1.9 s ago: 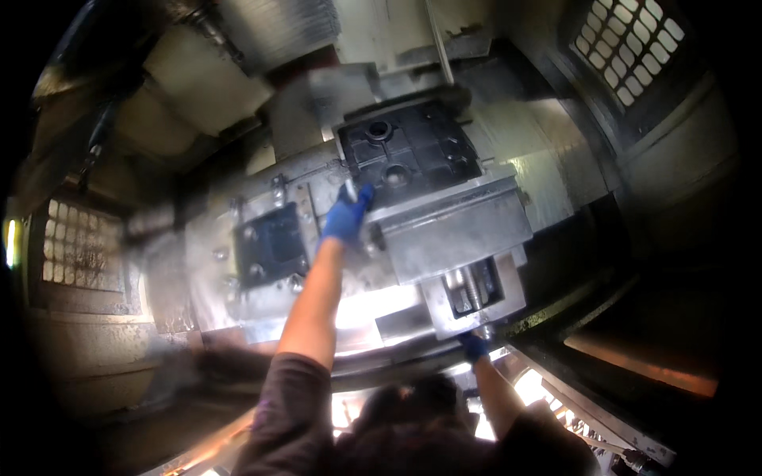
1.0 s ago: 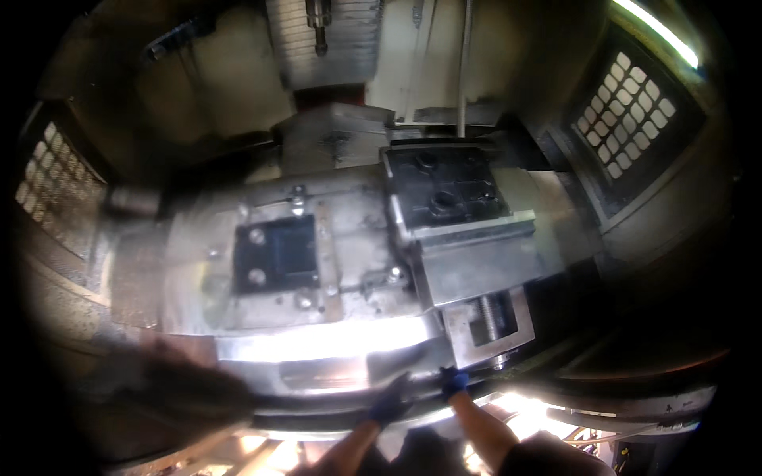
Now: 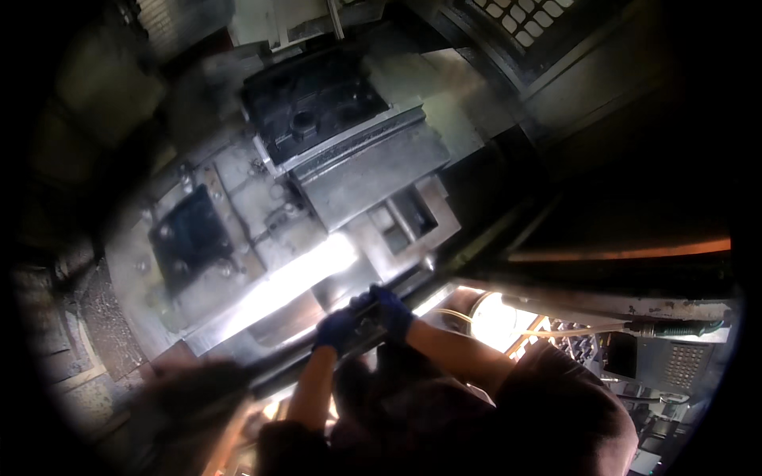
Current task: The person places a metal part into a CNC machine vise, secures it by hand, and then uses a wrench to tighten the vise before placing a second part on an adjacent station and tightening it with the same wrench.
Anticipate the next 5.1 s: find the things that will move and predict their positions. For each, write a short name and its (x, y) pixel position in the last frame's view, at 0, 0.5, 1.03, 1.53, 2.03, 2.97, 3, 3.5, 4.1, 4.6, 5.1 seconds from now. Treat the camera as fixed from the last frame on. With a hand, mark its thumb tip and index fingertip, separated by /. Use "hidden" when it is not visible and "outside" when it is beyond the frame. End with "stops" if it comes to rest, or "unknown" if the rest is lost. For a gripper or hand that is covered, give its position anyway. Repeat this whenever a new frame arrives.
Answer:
silver combination wrench: (363, 312) (411, 314) (481, 250) (481, 226) (482, 220) (494, 244) (499, 245) (273, 395) (258, 330) (197, 225) (192, 240)
left hand: (363, 322)/(364, 317) (404, 333)/(395, 304) (275, 414)/(286, 383) (290, 429)/(301, 422) (297, 417)/(294, 407) (320, 442)/(322, 433) (318, 446)/(319, 437) (267, 388)/(270, 358) (211, 326)/(223, 305) (197, 240)/(188, 223) (167, 253)/(171, 234)
right hand: (375, 283)/(365, 296) (416, 300)/(409, 301) (467, 270)/(472, 260) (471, 238)/(472, 230) (505, 204)/(509, 199) (471, 230)/(474, 223) (469, 232)/(472, 224) (269, 410)/(223, 408) (283, 322)/(297, 318) (206, 190)/(208, 187) (208, 198)/(209, 193)

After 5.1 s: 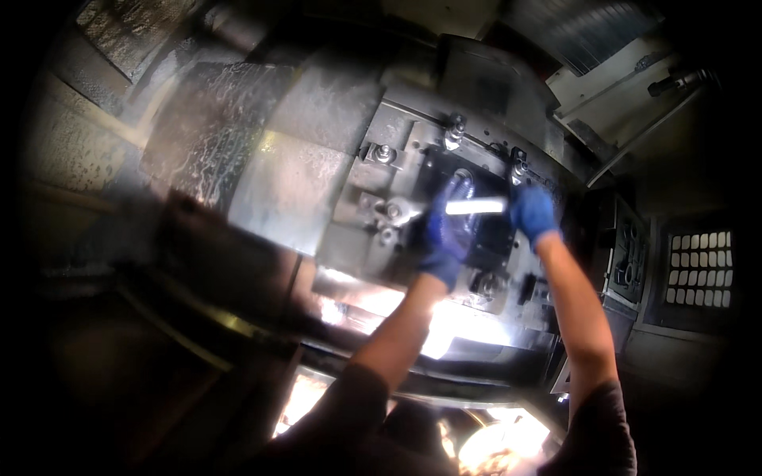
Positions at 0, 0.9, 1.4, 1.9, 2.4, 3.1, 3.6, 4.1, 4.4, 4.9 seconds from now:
silver combination wrench: (460, 207) (580, 227) (558, 165) (559, 192) (542, 234) (497, 133) (497, 173) (489, 242) (557, 305) (531, 301)
left hand: (439, 190)/(455, 180) (562, 194)/(574, 191) (550, 157)/(552, 148) (557, 173)/(575, 176) (556, 213)/(563, 227) (495, 116)/(498, 108) (518, 164)/(516, 183) (495, 201)/(511, 212) (545, 299)/(567, 281) (527, 280)/(538, 284)
right hand: (510, 199)/(510, 196) (616, 251)/(619, 253) (594, 160)/(599, 155) (605, 210)/(604, 208) (552, 276)/(562, 271) (550, 131)/(551, 129) (523, 228)/(520, 234) (506, 300)/(503, 291) (597, 317)/(602, 311) (566, 329)/(574, 320)

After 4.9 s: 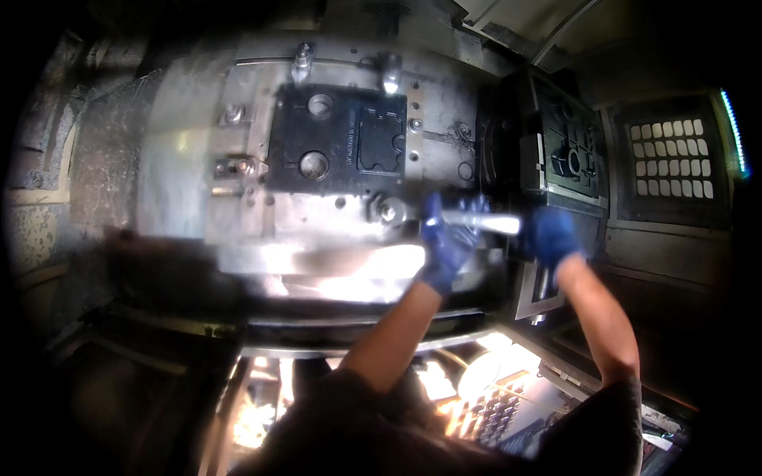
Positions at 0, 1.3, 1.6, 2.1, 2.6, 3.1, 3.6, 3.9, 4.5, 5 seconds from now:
silver combination wrench: (461, 219) (566, 247) (580, 226) stops
left hand: (438, 195)/(457, 197) (487, 188)/(488, 171) (484, 186)/(484, 173) (480, 188)/(483, 172) (492, 187)/(492, 167) (479, 192)/(479, 172) (482, 100)/(484, 85) (478, 96)/(478, 82) (486, 186)/(490, 180) (490, 184)/(495, 173)
right hand: (516, 243)/(523, 231) (547, 254)/(535, 245) (579, 228)/(579, 217) (579, 173)/(592, 167) stops

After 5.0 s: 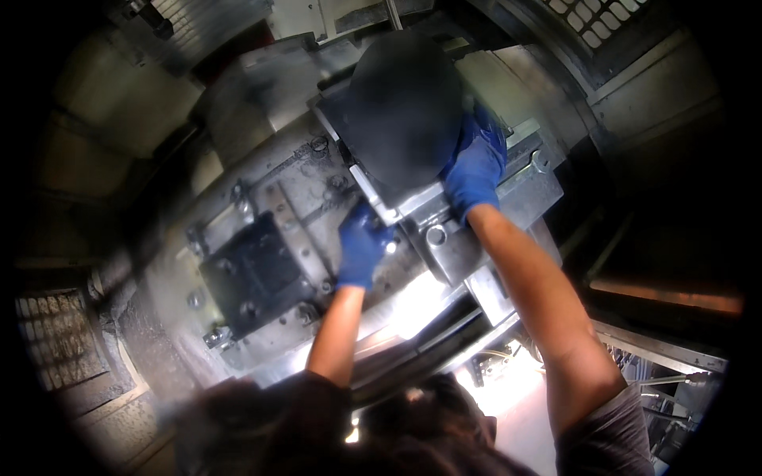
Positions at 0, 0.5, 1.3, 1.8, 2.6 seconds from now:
left hand: (384, 217)/(383, 201) (381, 221)/(383, 212) (376, 227)/(372, 210) (380, 224)/(361, 211) (376, 221)/(379, 221)

